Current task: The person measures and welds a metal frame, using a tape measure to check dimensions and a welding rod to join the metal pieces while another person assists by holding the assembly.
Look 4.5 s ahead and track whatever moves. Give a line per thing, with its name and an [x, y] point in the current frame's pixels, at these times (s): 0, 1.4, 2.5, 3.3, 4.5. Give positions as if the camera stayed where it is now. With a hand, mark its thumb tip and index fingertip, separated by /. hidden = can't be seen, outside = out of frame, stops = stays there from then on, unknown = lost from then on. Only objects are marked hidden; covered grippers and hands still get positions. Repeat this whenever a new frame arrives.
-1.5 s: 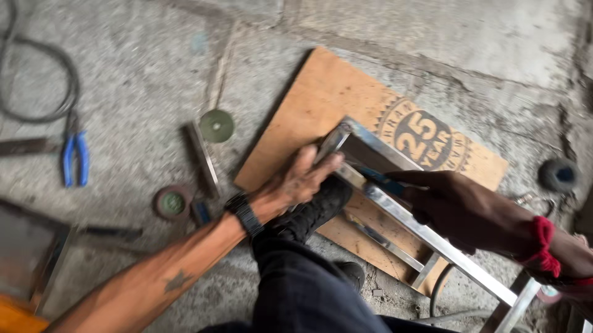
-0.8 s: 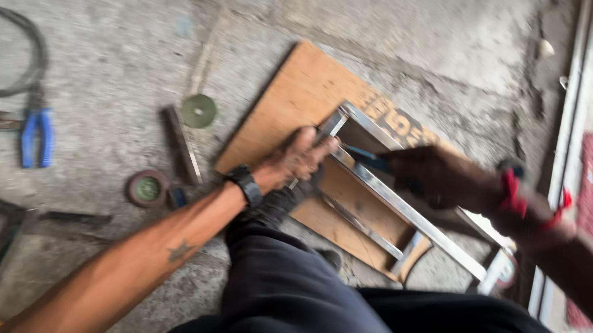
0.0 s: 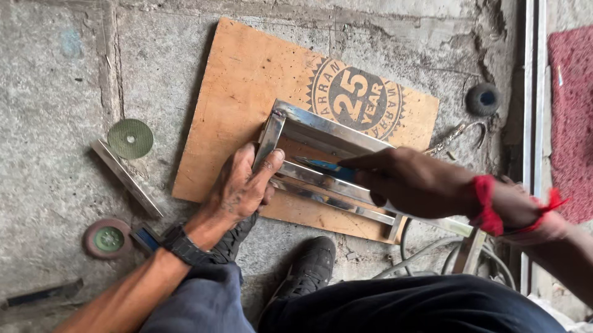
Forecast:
welded steel tube frame: [357, 153] [376, 160] [330, 156] [349, 159] [357, 163]
blue-handled wire brush: [335, 170] [337, 185] [443, 230] [374, 316] [374, 269]
left hand: [283, 153]/[271, 166] [280, 172]/[270, 179] [393, 240]/[368, 231] [380, 242]/[364, 224] [373, 245]/[366, 223]
right hand: [363, 182]/[342, 164] [364, 192]/[339, 179] [467, 227]/[454, 220] [378, 325]/outside [379, 280]/[362, 291]

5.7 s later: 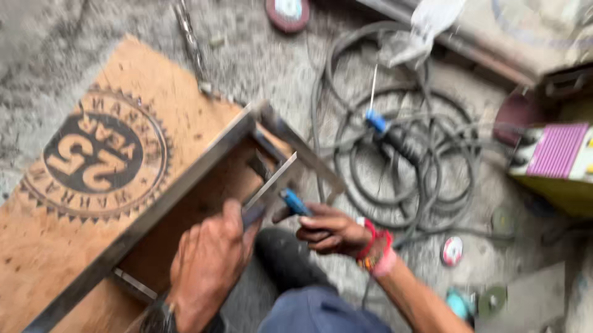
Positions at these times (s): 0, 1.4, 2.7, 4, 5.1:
welded steel tube frame: [148, 222] [159, 235] [205, 194] [195, 215] [177, 231]
blue-handled wire brush: [293, 201] [282, 171] [160, 295] [226, 245] [288, 157]
left hand: [256, 220]/[233, 221] [265, 225]/[251, 207] outside/[156, 327] outside/[155, 328] [192, 282]/[159, 272]
right hand: [304, 214]/[289, 218] [298, 169]/[296, 168] [162, 296]/[169, 284] [231, 241]/[230, 228] [296, 150]/[300, 131]

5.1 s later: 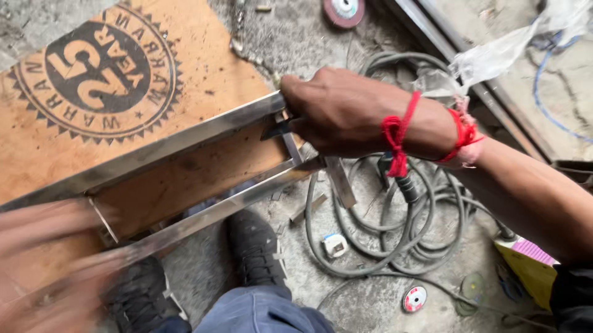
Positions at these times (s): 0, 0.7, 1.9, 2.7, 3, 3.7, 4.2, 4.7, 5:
welded steel tube frame: [139, 166] [143, 172] [160, 164] [177, 158] [175, 157] [173, 154] [180, 147] [207, 148] [210, 146]
blue-handled wire brush: [285, 128] [293, 138] hidden [299, 223] [302, 217] [312, 216] [381, 268] [110, 234] [46, 269]
left hand: [133, 225]/[102, 203] [258, 225]/[233, 215] [259, 228]/[235, 216] [266, 222]/[237, 224] [270, 221]/[234, 227] [258, 220]/[233, 216] [205, 201]/[197, 218] [56, 294]/[78, 290] [52, 297]/[80, 293]
right hand: [297, 123]/[307, 103] [316, 136]/[315, 126] [326, 141]/[319, 135] [321, 248]/[296, 258] [321, 237]/[294, 241] [332, 235]/[300, 235] [346, 249]/[346, 235] [155, 252]/[161, 234] [92, 277]/[106, 265]

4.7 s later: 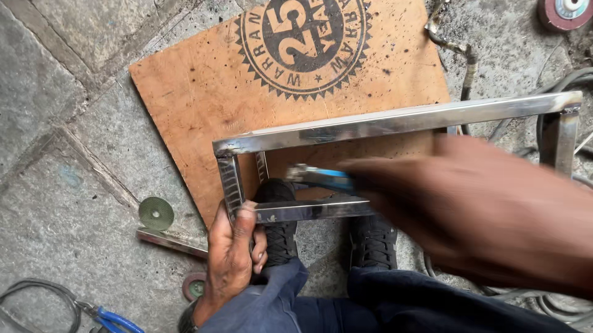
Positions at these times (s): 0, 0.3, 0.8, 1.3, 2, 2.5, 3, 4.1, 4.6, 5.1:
welded steel tube frame: [394, 125] [400, 125] [398, 127] [385, 133] [342, 133] [359, 136] [363, 134] [370, 132] [372, 128] [384, 126]
blue-handled wire brush: [332, 179] [281, 189] [297, 199] [346, 195] [548, 156] [565, 198] outside [473, 229] [454, 235] [426, 226]
left hand: [245, 211]/[252, 213] [244, 211]/[254, 216] [245, 217]/[256, 217] [243, 227]/[250, 218] [462, 221]/[405, 225] [465, 224]/[404, 224] [455, 224]/[398, 223] [442, 220]/[397, 215] [441, 220]/[399, 216] [446, 217]/[408, 216]
right hand: [378, 207]/[367, 193] [314, 209]/[320, 203] [321, 210]/[342, 215] [371, 208]/[379, 199] [534, 153]/[536, 140] [558, 174]/[543, 166] outside [478, 246]/[469, 261] [464, 252]/[444, 271] [433, 246]/[412, 255]

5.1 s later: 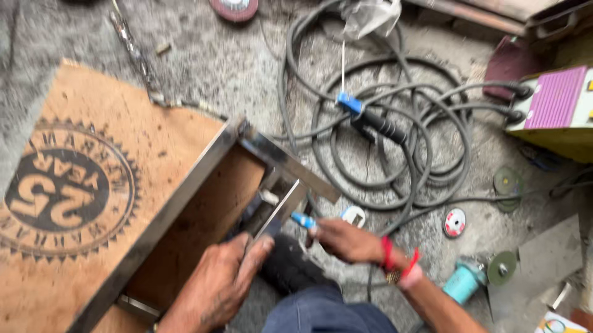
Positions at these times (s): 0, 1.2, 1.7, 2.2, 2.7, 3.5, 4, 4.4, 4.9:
welded steel tube frame: [162, 222] [166, 228] [185, 202] [137, 214] [102, 245] [107, 229] [117, 224] [117, 221] [109, 222]
small white and blue tape measure: [353, 216] [353, 216] [355, 219] [357, 210] [290, 269] [328, 198] [330, 199] [346, 207] hidden
left hand: [266, 239]/[251, 257] [269, 244]/[249, 264] [222, 222]/[204, 208] [112, 204]/[104, 214] [265, 261]/[251, 257] [229, 218]/[227, 219] [236, 214]/[229, 216] [240, 202]/[232, 228] [234, 202]/[230, 197]
right hand: [315, 232]/[315, 246] [344, 184]/[332, 182] [350, 228]/[360, 207] [365, 216]/[341, 186] [272, 292]/[282, 254] [301, 182]/[307, 199] [304, 185]/[310, 204] [337, 174]/[326, 187] [298, 122]/[237, 148]

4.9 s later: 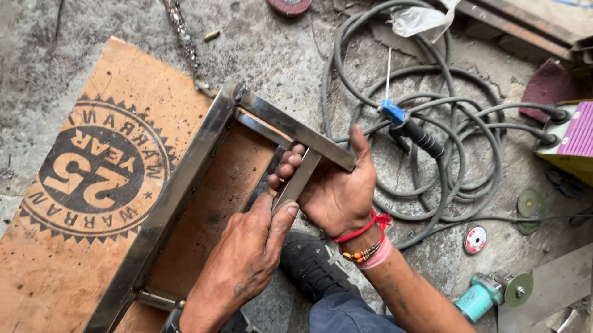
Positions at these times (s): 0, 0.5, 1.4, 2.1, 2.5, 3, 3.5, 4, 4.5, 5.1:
welded steel tube frame: [167, 213] [169, 210] [163, 208] [159, 219] [158, 227] [145, 236] [157, 213] [163, 202] [164, 198] [158, 199]
left hand: [290, 203]/[278, 196] [292, 206]/[281, 201] outside outside outside [264, 261]/[257, 248] [315, 134]/[319, 165] [310, 140]/[304, 172] [309, 139]/[302, 167] [307, 140]/[309, 150]
right hand: [360, 126]/[299, 147] [343, 137]/[307, 155] [367, 108]/[344, 125] [345, 99]/[330, 113] [330, 109]/[312, 129] [330, 108]/[293, 128] [331, 125]/[320, 151] [327, 130]/[325, 161] [326, 128]/[320, 161] [326, 128]/[319, 160]

